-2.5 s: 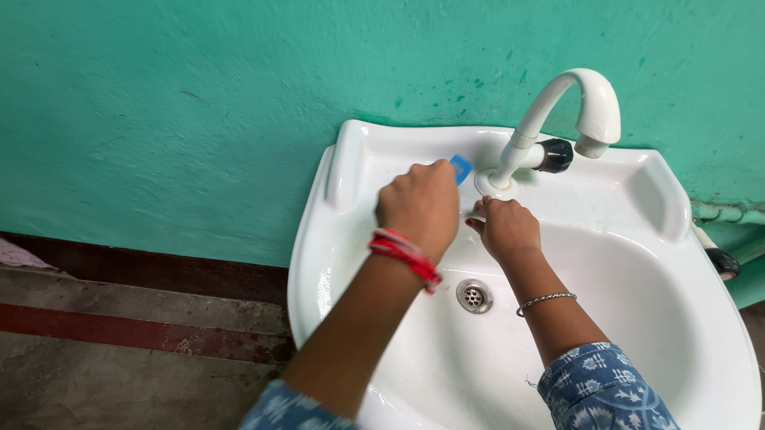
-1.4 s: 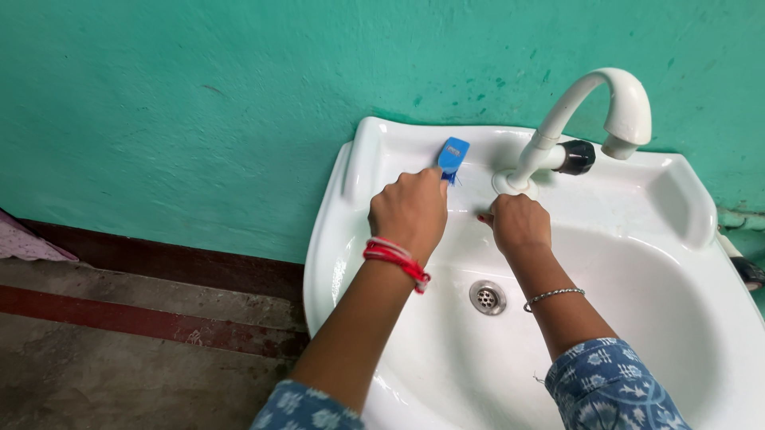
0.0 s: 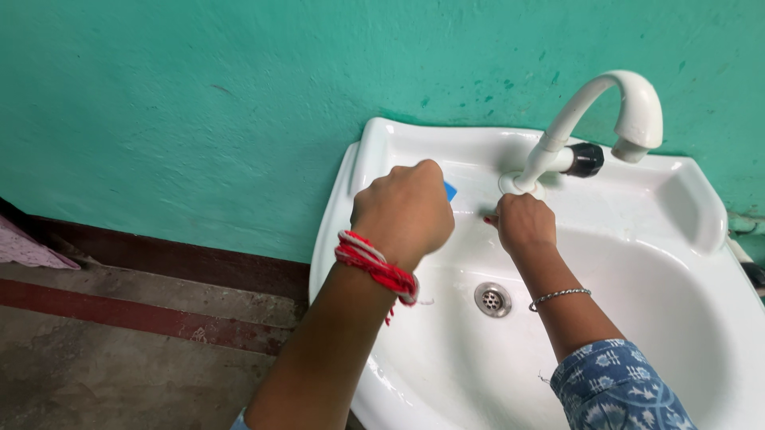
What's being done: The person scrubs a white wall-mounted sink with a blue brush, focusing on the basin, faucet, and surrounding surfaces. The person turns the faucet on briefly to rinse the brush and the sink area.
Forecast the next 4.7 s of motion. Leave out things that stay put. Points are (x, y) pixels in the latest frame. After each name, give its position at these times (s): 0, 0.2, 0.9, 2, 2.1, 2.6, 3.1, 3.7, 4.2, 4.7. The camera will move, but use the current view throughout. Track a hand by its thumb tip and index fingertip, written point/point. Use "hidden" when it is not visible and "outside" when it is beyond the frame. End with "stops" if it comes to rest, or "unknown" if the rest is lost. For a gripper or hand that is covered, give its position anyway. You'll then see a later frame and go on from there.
blue scrub brush: (448, 193) (444, 164) (461, 206) (487, 178) (484, 174) (487, 179) (472, 182) (460, 183) (457, 195) (458, 201)
left hand: (428, 205)/(422, 196) (440, 177)/(429, 175) (458, 215)/(451, 198) (381, 242)/(349, 181) (382, 242)/(350, 181) (384, 234)/(347, 182) stops
right hand: (489, 218)/(505, 219) (487, 217)/(504, 219) (492, 221)/(476, 234) (504, 184)/(497, 187) (499, 179)/(496, 183) (498, 182)/(506, 193) (485, 187)/(490, 194) (473, 191)/(474, 194) (472, 204)/(473, 205) (476, 210)/(473, 211)

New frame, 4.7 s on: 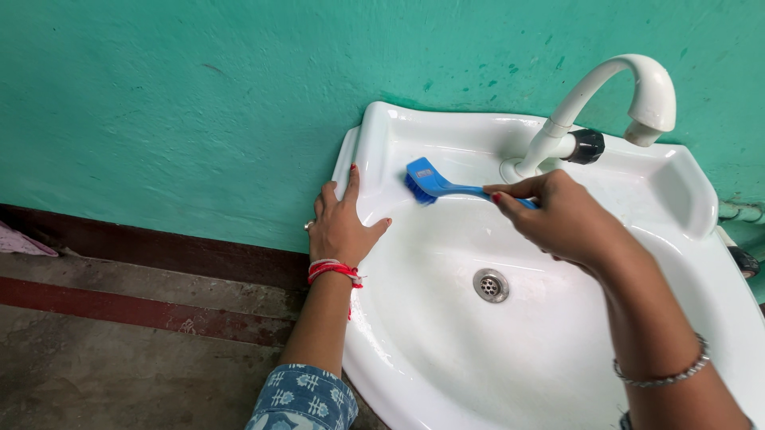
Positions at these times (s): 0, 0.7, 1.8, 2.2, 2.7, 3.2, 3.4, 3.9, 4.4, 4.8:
blue scrub brush: (471, 190) (440, 186) (461, 193) (465, 232) (450, 238) (443, 231) (436, 252) (450, 207) (463, 182) (522, 178)
right hand: (491, 198)/(485, 200) (463, 197)/(456, 197) (494, 198)/(478, 204) (494, 239)/(471, 239) (481, 250)/(461, 243) (466, 251)/(448, 241) (456, 267)/(441, 260) (475, 219)/(461, 221) (491, 191)/(480, 199) (545, 177)/(539, 194)

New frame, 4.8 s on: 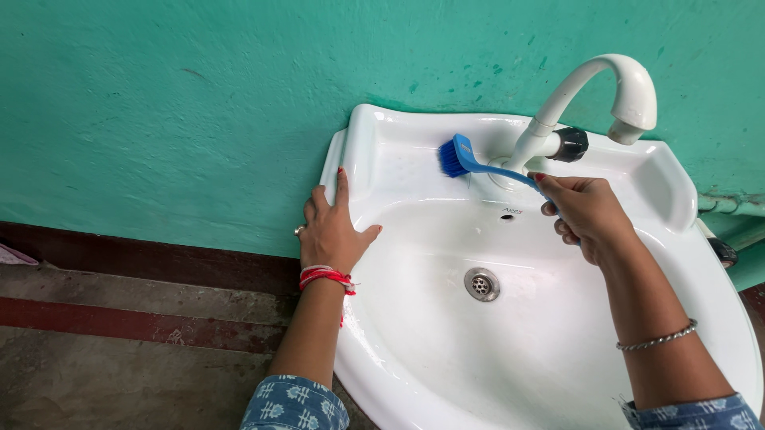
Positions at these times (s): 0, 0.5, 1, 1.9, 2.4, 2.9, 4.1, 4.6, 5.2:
blue scrub brush: (508, 174) (418, 162) (481, 167) (430, 185) (417, 193) (447, 195) (443, 231) (470, 240) (453, 256)
right hand: (531, 173)/(525, 190) (436, 170)/(443, 175) (484, 173)/(489, 186) (454, 194)/(458, 198) (436, 210)/(445, 214) (454, 210)/(460, 217) (455, 254)/(457, 242) (476, 266)/(479, 255) (469, 289)/(470, 271)

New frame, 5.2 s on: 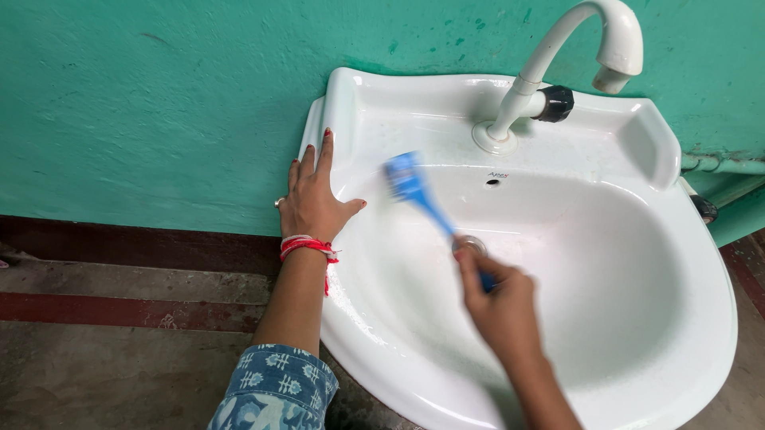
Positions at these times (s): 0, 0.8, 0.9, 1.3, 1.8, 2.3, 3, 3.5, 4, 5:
blue scrub brush: (443, 223) (462, 212) (492, 201) (419, 189) (413, 174) (426, 162) (503, 130) (513, 131) (513, 133) (504, 130)
left hand: (364, 210)/(328, 132) (363, 210)/(327, 133) (364, 210)/(327, 132) (363, 209)/(327, 132) (364, 211)/(329, 132) (364, 207)/(328, 131) (365, 208)/(326, 133) (363, 207)/(326, 132) (364, 208)/(327, 133) (359, 205)/(363, 152)
right hand: (460, 255)/(461, 238) (480, 239)/(480, 226) (509, 227)/(509, 216) (444, 212)/(445, 208) (441, 186)/(445, 186) (453, 182)/(458, 180) (508, 143)/(518, 138) (523, 146)/(532, 140) (524, 152)/(532, 144) (514, 152)/(521, 141)

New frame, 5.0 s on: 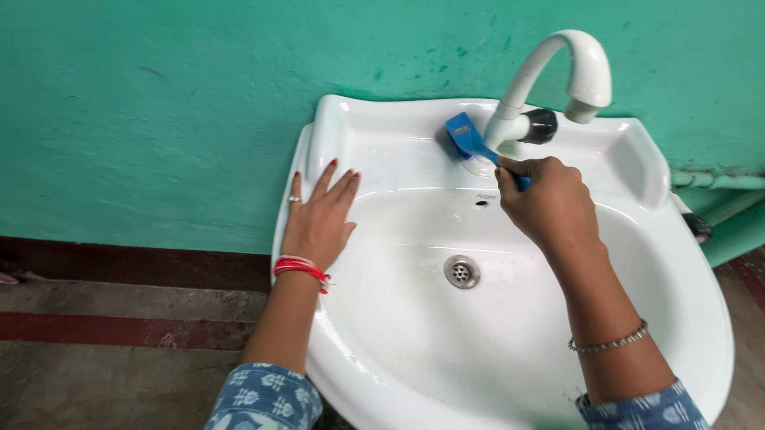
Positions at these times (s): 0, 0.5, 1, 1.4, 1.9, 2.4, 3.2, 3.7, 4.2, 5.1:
blue scrub brush: (490, 155) (494, 158) (501, 172) (585, 224) (559, 211) (550, 206) (533, 227) (534, 228) (544, 230) (593, 237)
left hand: (353, 226)/(356, 175) (350, 224)/(352, 182) (352, 224)/(353, 183) (353, 225)/(353, 184) (352, 223)/(352, 182) (350, 224)/(352, 182) (350, 222)/(350, 180) (349, 223)/(350, 181) (351, 222)/(351, 180) (527, 173)/(550, 140)
right hand: (500, 176)/(507, 165) (506, 175)/(510, 168) (519, 199)/(518, 186) (625, 239)/(598, 230) (584, 232)/(573, 224) (570, 228)/(562, 221) (550, 250)/(543, 238) (552, 253)/(543, 242) (568, 258)/(555, 240) (622, 263)/(599, 249)

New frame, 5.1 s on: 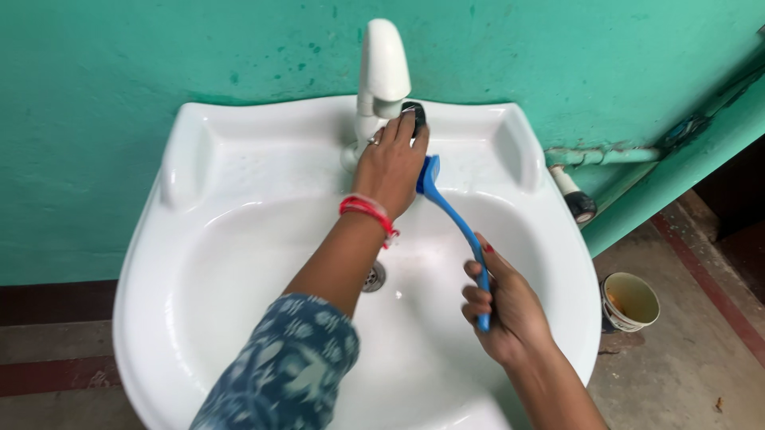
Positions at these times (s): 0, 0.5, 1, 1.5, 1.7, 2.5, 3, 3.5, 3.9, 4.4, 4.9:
blue scrub brush: (461, 225) (487, 237) (499, 216) (498, 189) (475, 166) (494, 167) (501, 157) (518, 91) (475, 64) (469, 72) (463, 78)
white gooseneck faucet with black knob: (372, 86) (362, 94) (367, 67) stops
left hand: (404, 167)/(418, 132) (408, 134)/(418, 129) (416, 161)/(431, 143) (408, 171)/(422, 124) (417, 166)/(421, 127) (417, 158)/(420, 126) (425, 150)/(420, 130) (430, 140)/(420, 133) stops
right hand: (485, 248)/(471, 236) (522, 255)/(496, 248) (528, 230)/(516, 222) (518, 209)/(514, 191) (497, 189)/(493, 172) (521, 185)/(510, 167) (533, 175)/(521, 157) (546, 98)/(538, 86) (502, 67)/(495, 58) (495, 74)/(489, 66) (485, 83)/(479, 71)

